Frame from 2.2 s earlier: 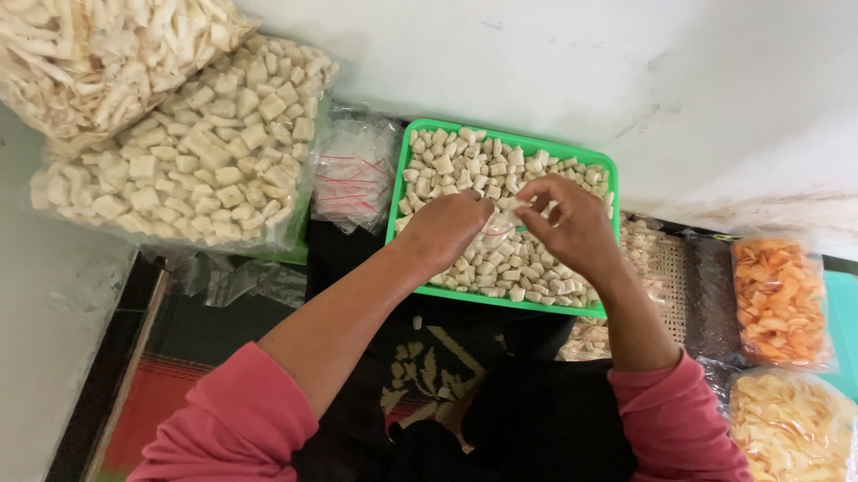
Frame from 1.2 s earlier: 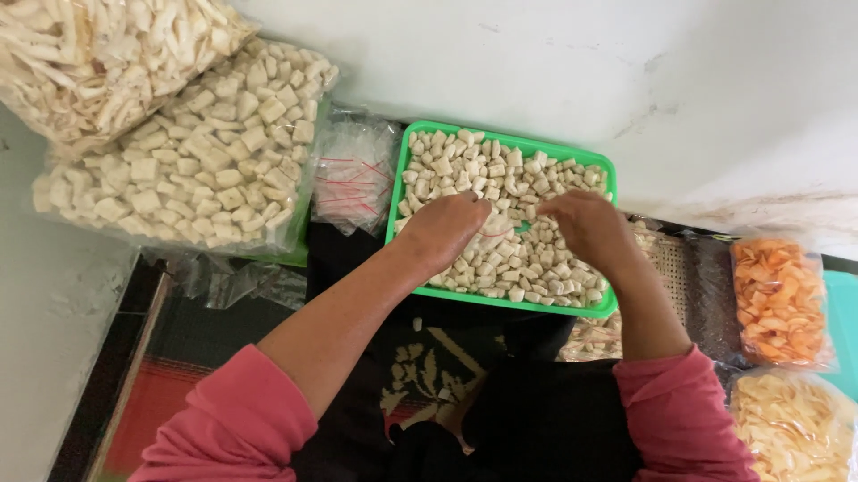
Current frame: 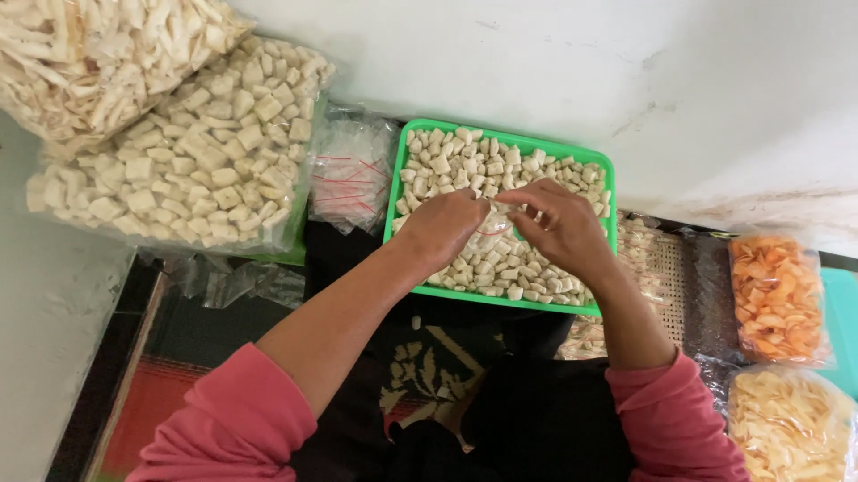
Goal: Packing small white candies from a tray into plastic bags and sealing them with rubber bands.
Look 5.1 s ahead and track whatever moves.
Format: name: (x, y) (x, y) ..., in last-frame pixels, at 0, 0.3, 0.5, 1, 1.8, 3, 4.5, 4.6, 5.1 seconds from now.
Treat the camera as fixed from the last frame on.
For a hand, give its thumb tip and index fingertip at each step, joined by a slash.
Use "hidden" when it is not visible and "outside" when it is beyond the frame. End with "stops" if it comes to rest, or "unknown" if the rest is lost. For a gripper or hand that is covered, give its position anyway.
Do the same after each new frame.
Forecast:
small clear zip bag with red strip: (493, 228) (488, 235) (484, 241) (486, 241) (502, 260) (700, 293) (635, 321) (643, 303) hidden
left hand: (457, 215)/(471, 217) (455, 219)/(474, 218) (455, 223)/(475, 221) (461, 222)/(479, 226) (499, 252)/(497, 235) (547, 258)/(559, 249) (417, 245)/(430, 223) (418, 252)/(431, 237) (473, 232)/(480, 233)
right hand: (512, 216)/(503, 198) (499, 221)/(501, 215) (491, 223)/(494, 218) (498, 225)/(496, 220) (519, 242)/(521, 234) (725, 294)/(723, 292) (660, 329)/(651, 316) (682, 299)/(668, 294) (553, 133)/(542, 116)

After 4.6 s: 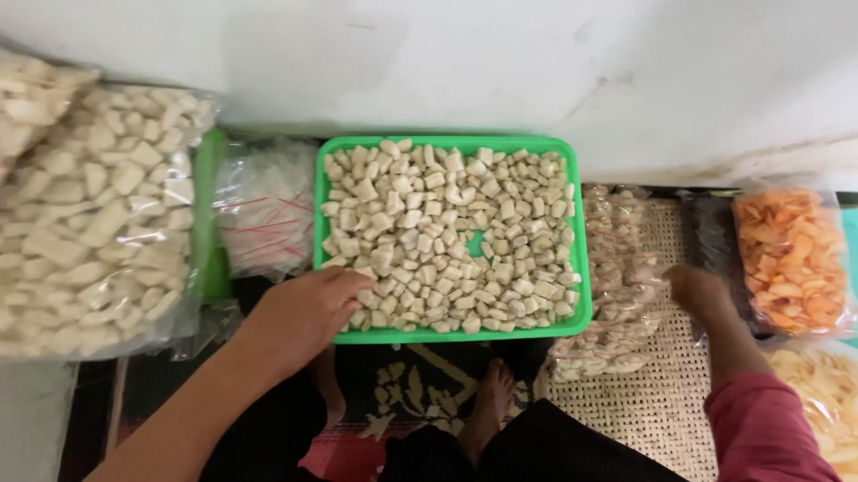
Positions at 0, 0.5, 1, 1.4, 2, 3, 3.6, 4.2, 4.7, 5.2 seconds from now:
small clear zip bag with red strip: hidden hidden hidden hidden (342, 214) (418, 248) (404, 254) (427, 269) (424, 248) (399, 247)
left hand: (349, 308)/(363, 287) (403, 283)/(410, 284) (394, 292)/(408, 294) (393, 296)/(398, 273) (327, 218)/(267, 132) (418, 264)/(398, 252) (420, 258)/(388, 244) (408, 266)/(414, 249) (393, 238)/(400, 235) (368, 233)/(373, 243)
right hand: (681, 283)/(666, 277) (490, 143)/(473, 127) (305, 207)/(305, 172) (312, 175)/(312, 174) (348, 189)/(349, 184) (446, 246)/(434, 240) (412, 254)/(415, 244) (442, 246)/(450, 249) (444, 239)/(437, 237) (466, 270)/(446, 247)

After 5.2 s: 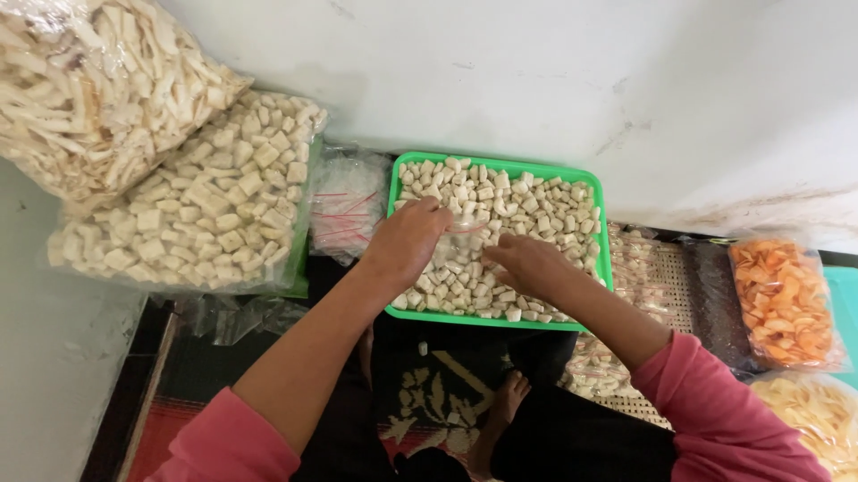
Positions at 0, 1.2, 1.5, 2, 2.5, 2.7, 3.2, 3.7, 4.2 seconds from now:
small clear zip bag with red strip: (461, 240) (464, 257) (472, 243) (471, 243) (469, 245) (467, 252) (473, 246) stops
right hand: (502, 277)/(485, 256) (497, 239)/(478, 245) (524, 221)/(480, 217) (519, 271)/(514, 265) (487, 228)/(480, 221) (478, 238)/(481, 231) (496, 226)/(476, 226) (511, 257)/(505, 243) (501, 221)/(483, 203)

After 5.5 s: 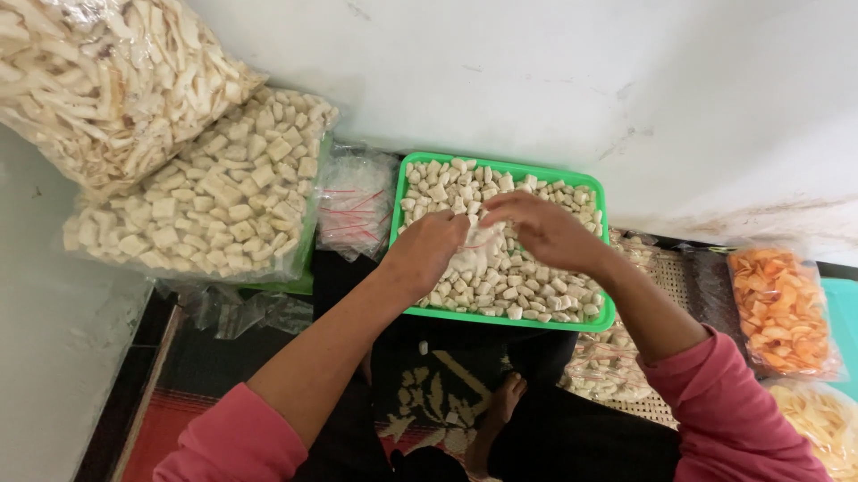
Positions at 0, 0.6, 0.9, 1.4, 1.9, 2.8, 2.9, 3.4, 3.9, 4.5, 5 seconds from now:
small clear zip bag with red strip: (481, 242) (477, 241) (474, 240) (470, 245) (468, 257) (474, 243) (473, 244) (468, 257) (467, 256) (473, 245) (470, 244)
left hand: (449, 241)/(455, 235) (455, 241)/(448, 242) (450, 241)/(444, 241) (439, 243)/(445, 236) (441, 243)/(455, 238) (439, 238)/(448, 237) (439, 240)/(450, 235) (446, 247)/(456, 238) (442, 244)/(456, 238) (435, 238)/(447, 240) (432, 240)/(444, 240)
right hand: (526, 226)/(483, 222) (509, 264)/(505, 251) (509, 263)/(507, 251) (502, 213)/(497, 205) (486, 229)/(476, 237) (519, 261)/(511, 254) (513, 242)/(510, 241) (481, 239)/(482, 234) (489, 237)/(477, 240) (510, 266)/(502, 251) (506, 228)/(501, 217)

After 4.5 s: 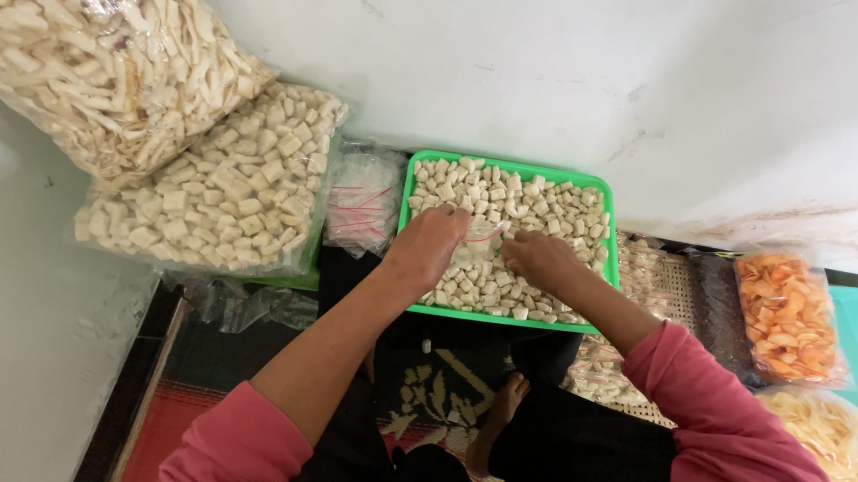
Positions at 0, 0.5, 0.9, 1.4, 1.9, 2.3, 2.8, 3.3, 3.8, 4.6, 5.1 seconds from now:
right hand: (515, 266)/(507, 250) (513, 227)/(509, 216) (487, 239)/(489, 227) (501, 209)/(490, 208) (516, 252)/(510, 237) (519, 253)/(508, 237) (514, 256)/(509, 241) (513, 247)/(511, 237) (507, 223)/(501, 220) (484, 260)/(490, 245) (484, 261)/(493, 246)

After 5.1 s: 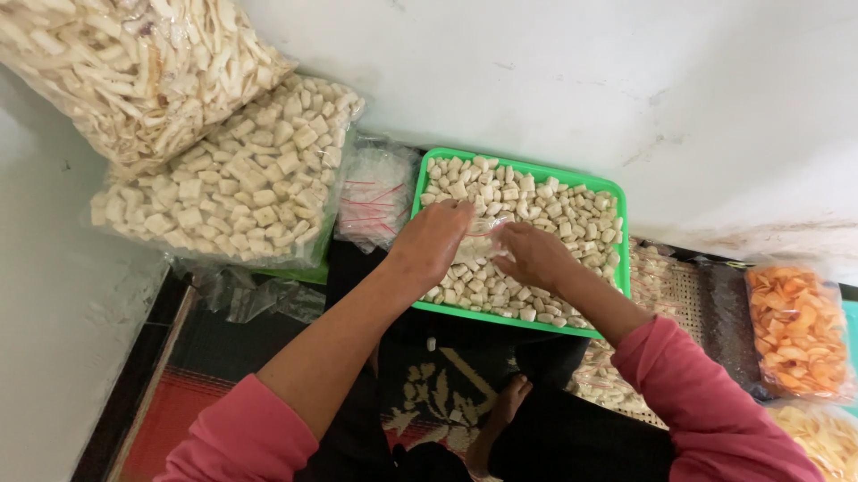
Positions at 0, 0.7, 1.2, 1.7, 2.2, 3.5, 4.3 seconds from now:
right hand: (496, 260)/(505, 245) (493, 232)/(496, 227) (499, 227)/(493, 238) (533, 212)/(519, 213) (521, 250)/(520, 236) (497, 229)/(491, 237) (529, 253)/(521, 241)

